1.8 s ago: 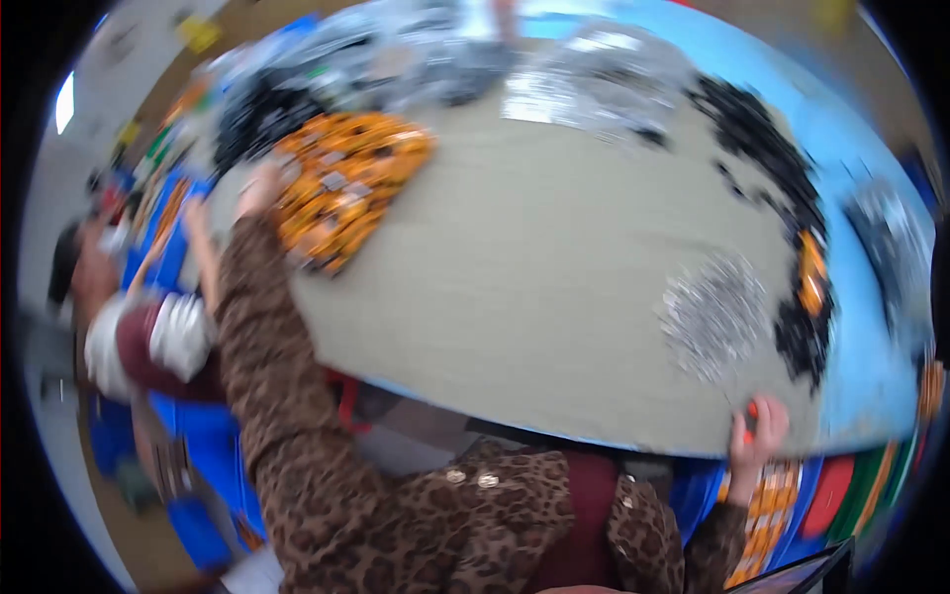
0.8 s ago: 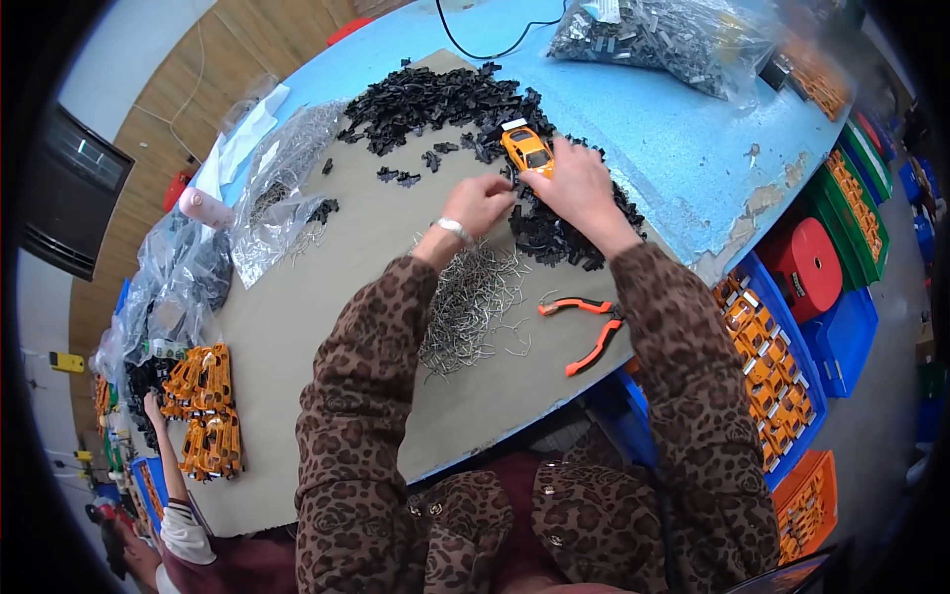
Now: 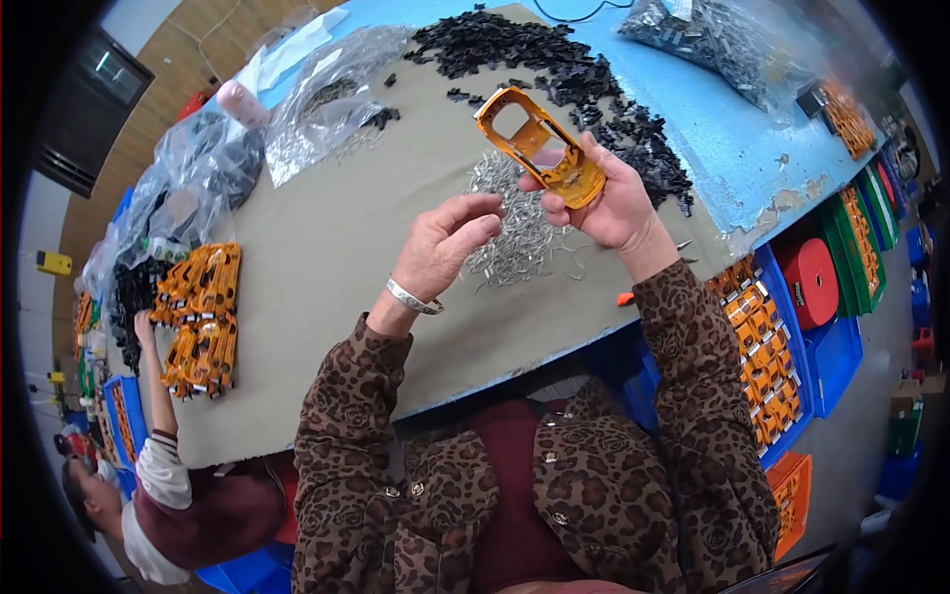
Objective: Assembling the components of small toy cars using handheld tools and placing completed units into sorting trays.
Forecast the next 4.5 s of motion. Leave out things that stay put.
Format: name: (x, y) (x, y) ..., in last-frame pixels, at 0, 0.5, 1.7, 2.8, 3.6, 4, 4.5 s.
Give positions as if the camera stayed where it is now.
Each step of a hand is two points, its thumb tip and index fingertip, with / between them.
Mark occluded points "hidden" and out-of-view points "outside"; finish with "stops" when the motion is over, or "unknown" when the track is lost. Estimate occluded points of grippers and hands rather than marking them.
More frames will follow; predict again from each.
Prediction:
orange-handled pliers: (629, 296) (629, 296) (673, 149) (512, 252) (464, 270) (453, 270) (476, 286)
orange toy car shell: (540, 148) (423, 303) (434, 315) (465, 308) (458, 306) stops
small black plastic part: hidden hidden hidden (439, 307) (421, 320) (413, 322) (422, 328)
left hand: (489, 221)/(496, 200) (381, 281)/(439, 268) (391, 289)/(453, 283) (419, 259)/(476, 262) (408, 260)/(467, 252) (406, 260)/(463, 251) (404, 264)/(457, 254)
right hand: (592, 134)/(536, 149) (539, 266)/(531, 263) (687, 120)/(690, 93) (568, 204)/(532, 175) (472, 244)/(438, 202) (484, 252)/(446, 207) (481, 252)/(473, 212)

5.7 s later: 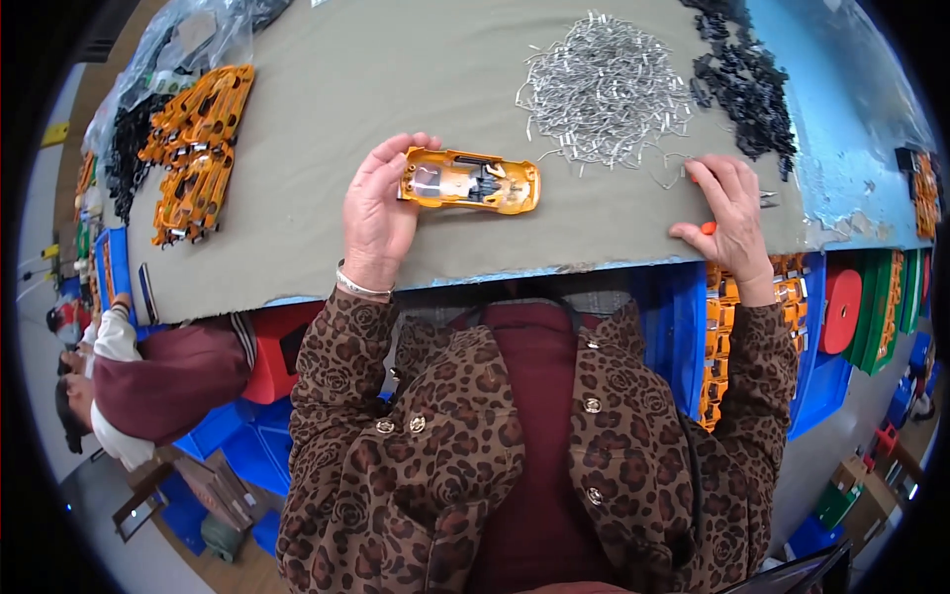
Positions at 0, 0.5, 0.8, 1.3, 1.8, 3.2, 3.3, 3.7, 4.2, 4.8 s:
orange-handled pliers: (727, 212) (736, 196) (736, 196) (736, 196) (736, 196) (736, 196) (736, 196) (736, 196) (710, 223) (647, 154)
orange toy car shell: (469, 181) (491, 203) (508, 201) (493, 202) (531, 210) (547, 205) (545, 205) (549, 199) (486, 210) (495, 218)
small black plastic part: (484, 183) (490, 193) (515, 190) (503, 197) (542, 205) (554, 190) (552, 190) (553, 191) (498, 201) (511, 211)
bent metal wire spring: hidden hidden hidden (660, 179) (656, 168) (562, 163) (560, 163) (560, 163) (523, 188) (540, 203)
left hand: (373, 144)/(406, 133) (481, 198)/(478, 181) (510, 180)/(519, 169) (499, 181)/(513, 167) (543, 186)/(562, 166) (545, 182)/(553, 154) (545, 185)/(552, 151) (546, 177)/(553, 146) (509, 174)/(524, 167) (531, 194)/(550, 191)
right hand: (679, 216)/(697, 171) (545, 188)/(548, 160) (552, 186)/(545, 157) (670, 191)/(670, 175) (663, 182)/(662, 174) (586, 178)/(583, 163) (585, 177)/(582, 162) (574, 191)/(579, 167) (708, 228)/(707, 164) (781, 127)/(685, 48)

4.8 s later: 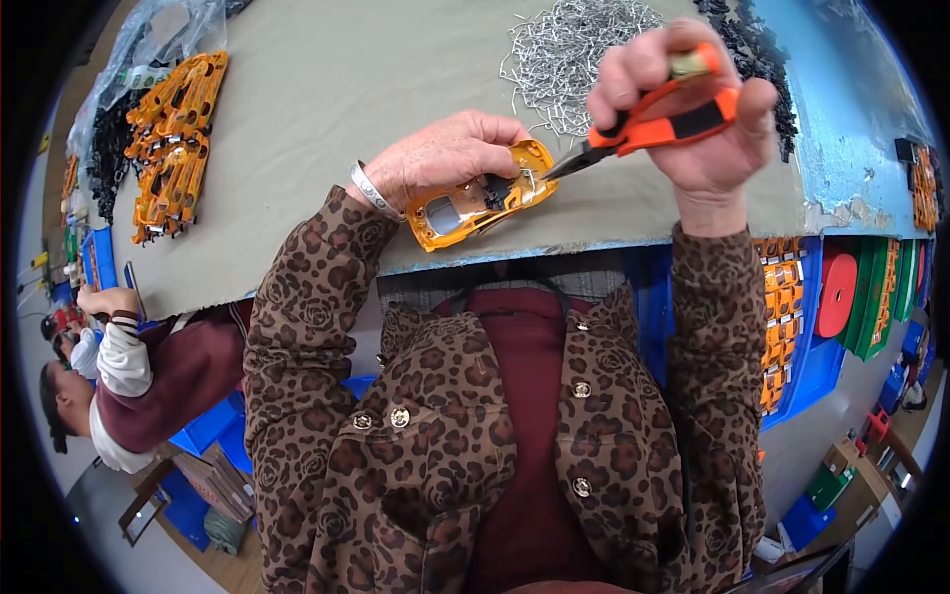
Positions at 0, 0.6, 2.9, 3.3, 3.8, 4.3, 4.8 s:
orange-handled pliers: (646, 128) (582, 160) (722, 160) (752, 176) stops
left hand: (518, 170)/(539, 167) (515, 159)/(529, 157) (139, 152)/(144, 142) (583, 233)/(608, 210) (703, 227)/(721, 205) (715, 216)/(725, 189) (714, 213)/(728, 203)
right hand: (795, 106)/(691, 14) (656, 164)/(614, 84) (707, 204)/(747, 151) (742, 345)/(747, 342) (727, 247)/(738, 249) (722, 246)/(739, 240) (722, 257)/(734, 252)

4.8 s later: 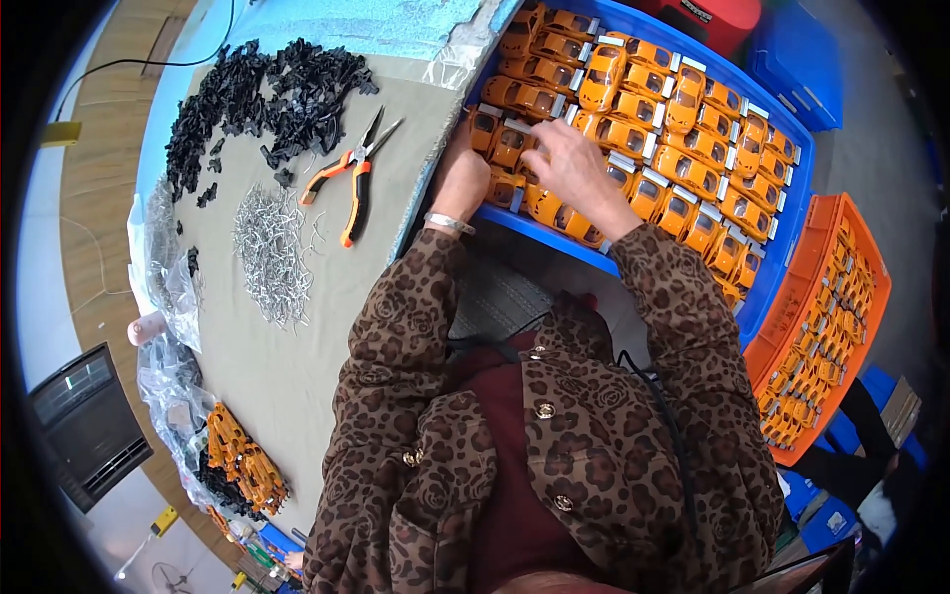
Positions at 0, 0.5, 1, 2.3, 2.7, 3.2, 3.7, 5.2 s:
orange toy car shell: hidden (512, 170) (467, 286) (217, 259) stops
orange toy car shell: hidden hidden hidden (575, 215) (539, 152) hidden hidden hidden
left hand: (476, 148)/(476, 123) (466, 201)/(452, 173) (471, 304)/(443, 244) (575, 227)/(585, 183) (561, 175)/(549, 159) (504, 158)/(474, 130) (516, 155)/(471, 114) (527, 162)/(468, 118)
right hand: (527, 158)/(536, 135) (505, 157)/(504, 150) (480, 247)/(461, 242) (584, 218)/(587, 197) (604, 155)/(594, 143) (526, 163)/(542, 137) (538, 159)/(555, 136) (538, 140)/(552, 132)

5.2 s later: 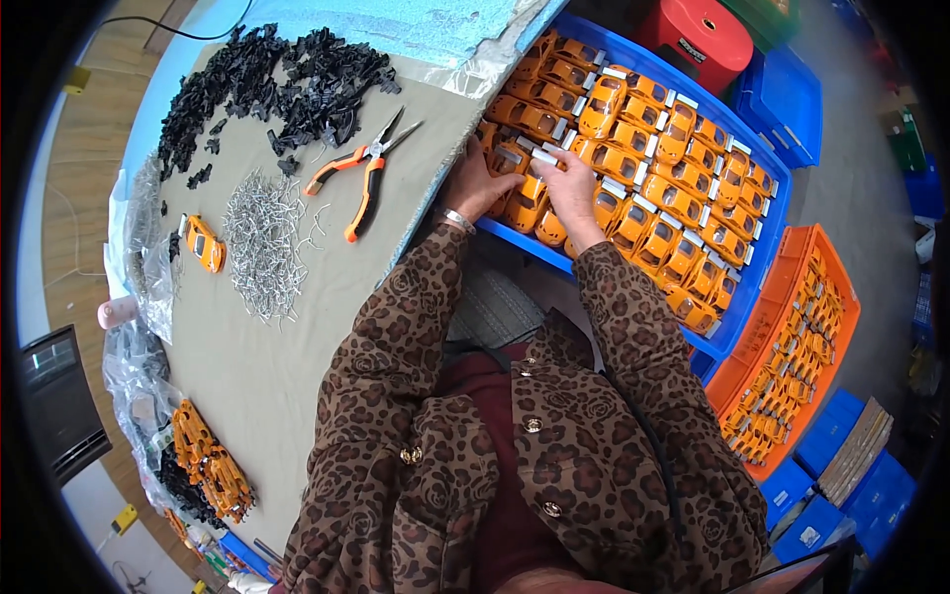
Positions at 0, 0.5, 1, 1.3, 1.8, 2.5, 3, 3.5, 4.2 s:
orange toy car shell: hidden hidden hidden hidden (551, 109) (213, 260) (210, 249) (204, 263) (204, 263)
bunch of orange toy car shells: (531, 193) (527, 189) (529, 188) (524, 186) (601, 168) (207, 182) (224, 189) (213, 199) (213, 199)
left hand: (524, 180)/(470, 133) (512, 161)/(492, 133) (513, 159)/(490, 130) (511, 162)/(500, 132) (562, 121)/(546, 113) (193, 256)/(199, 254) (202, 244)/(197, 251) (227, 199)/(206, 180) (389, 147)/(387, 134)
right hand: (535, 161)/(548, 155) (531, 146)/(541, 139) (530, 145)/(538, 136) (512, 163)/(524, 143) (611, 139)/(610, 108) (185, 155)/(190, 155) (205, 199)/(216, 158) (275, 141)/(273, 136) (603, 211)/(617, 200)

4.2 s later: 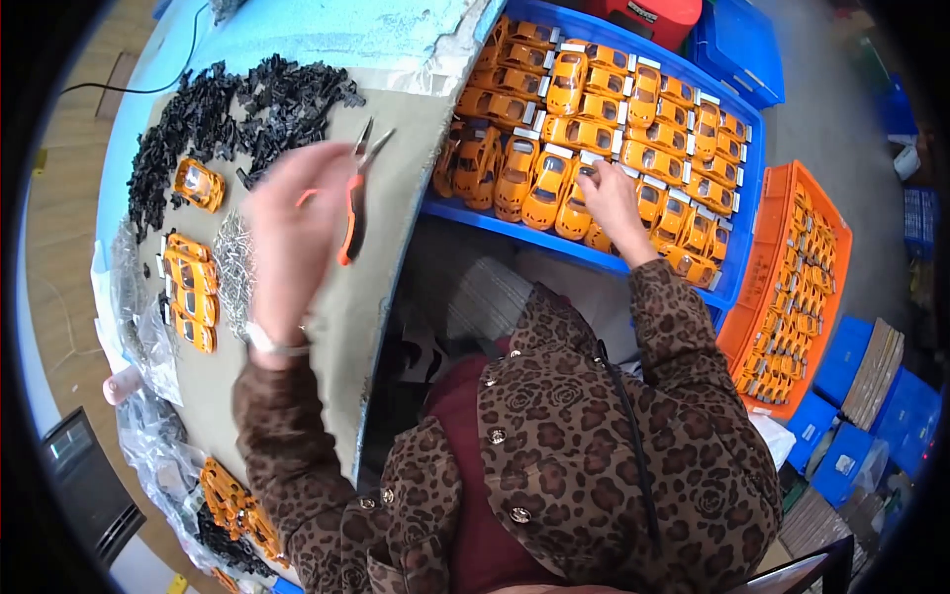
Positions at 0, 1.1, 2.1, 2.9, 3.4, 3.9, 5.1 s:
bunch of orange toy car shells: hidden hidden hidden hidden (394, 76) (156, 303) (196, 357)
bunch of orange toy car shells: hidden hidden hidden (519, 178) (474, 137) (165, 228) (186, 229)
left hand: (358, 165)/(354, 152) (506, 151)/(496, 140) (373, 217)/(368, 225) (507, 132)/(507, 126) (377, 106)/(359, 93) (140, 309)/(145, 291) (163, 365)/(173, 370)
right hand: (582, 184)/(593, 171) (544, 142)/(552, 132) (511, 144)/(525, 113) (520, 138)/(524, 114) (429, 90)/(417, 32) (135, 204)/(137, 200) (217, 134)/(205, 117)

